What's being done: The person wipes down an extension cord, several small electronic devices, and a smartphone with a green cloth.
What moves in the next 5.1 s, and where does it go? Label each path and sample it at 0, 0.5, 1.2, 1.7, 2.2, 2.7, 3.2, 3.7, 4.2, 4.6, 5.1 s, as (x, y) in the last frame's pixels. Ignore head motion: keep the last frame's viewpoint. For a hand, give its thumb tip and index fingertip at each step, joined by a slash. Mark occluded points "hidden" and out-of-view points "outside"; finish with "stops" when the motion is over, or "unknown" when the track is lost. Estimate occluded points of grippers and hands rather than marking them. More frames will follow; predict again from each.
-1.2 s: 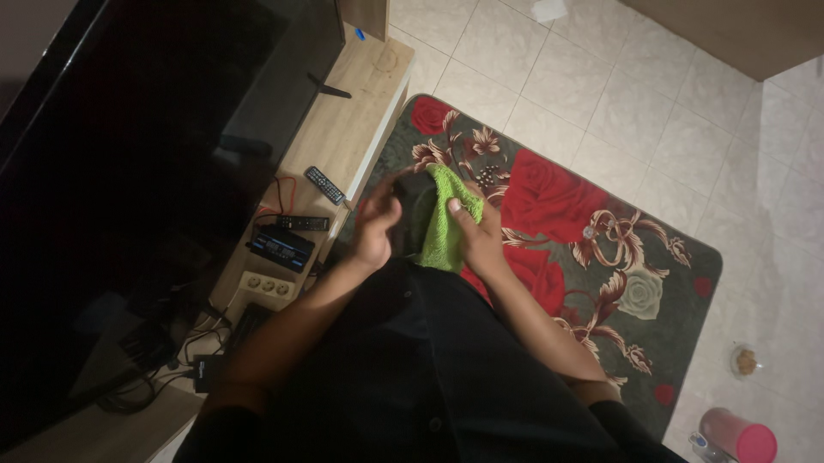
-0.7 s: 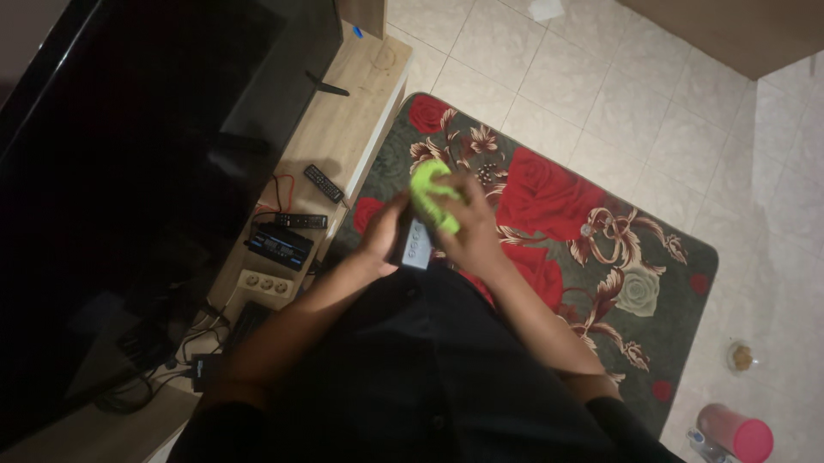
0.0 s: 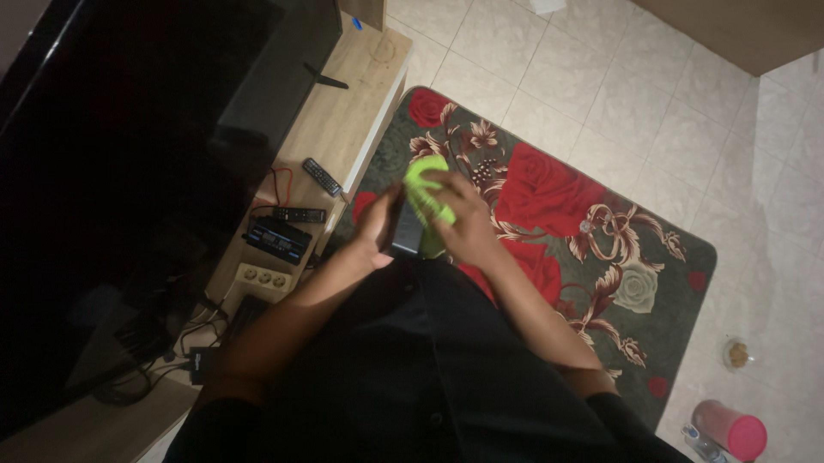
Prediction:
green cloth: (427, 193) (411, 210) (422, 194) (406, 187) (450, 157) (439, 158) (416, 187) (419, 190) (451, 170) (456, 179) (463, 178)
small black box-shaped device: (407, 224) (392, 216) (391, 195) (387, 202) (416, 170) (413, 182) (419, 170) (410, 170) (419, 189) stops
left hand: (396, 184)/(417, 187) (376, 179)/(405, 180) (371, 173)/(387, 176) (377, 169)/(396, 171) (400, 169)/(417, 169) (394, 170)/(412, 171) (393, 169)/(423, 173) (391, 171)/(420, 174) (405, 177)/(428, 164) (396, 176)/(419, 158) (400, 182)/(418, 152)
right hand: (436, 216)/(423, 189) (414, 227)/(404, 207) (428, 184)/(426, 169) (415, 215)/(403, 192) (447, 155)/(448, 135) (439, 164)/(434, 136) (414, 217)/(399, 191) (419, 210)/(415, 191) (448, 190)/(449, 162) (452, 175)/(456, 154) (468, 182)/(472, 161)

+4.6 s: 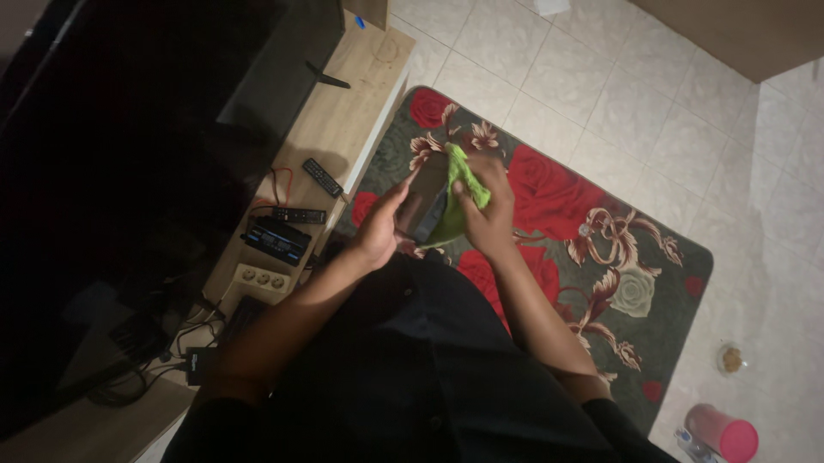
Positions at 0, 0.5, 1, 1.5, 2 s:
green cloth: (462, 190) (470, 190) (440, 193) (439, 188) (388, 212)
small black box-shaped device: (424, 198) (424, 197) (419, 193) (412, 190) (373, 230)
left hand: (401, 186)/(424, 167) (406, 192)/(423, 161) (398, 185)/(418, 160) (391, 186)/(409, 161) (351, 229)/(358, 206)
right hand: (458, 186)/(463, 165) (474, 194)/(480, 173) (437, 210)/(434, 186) (436, 196)/(436, 178) (385, 219)/(372, 207)

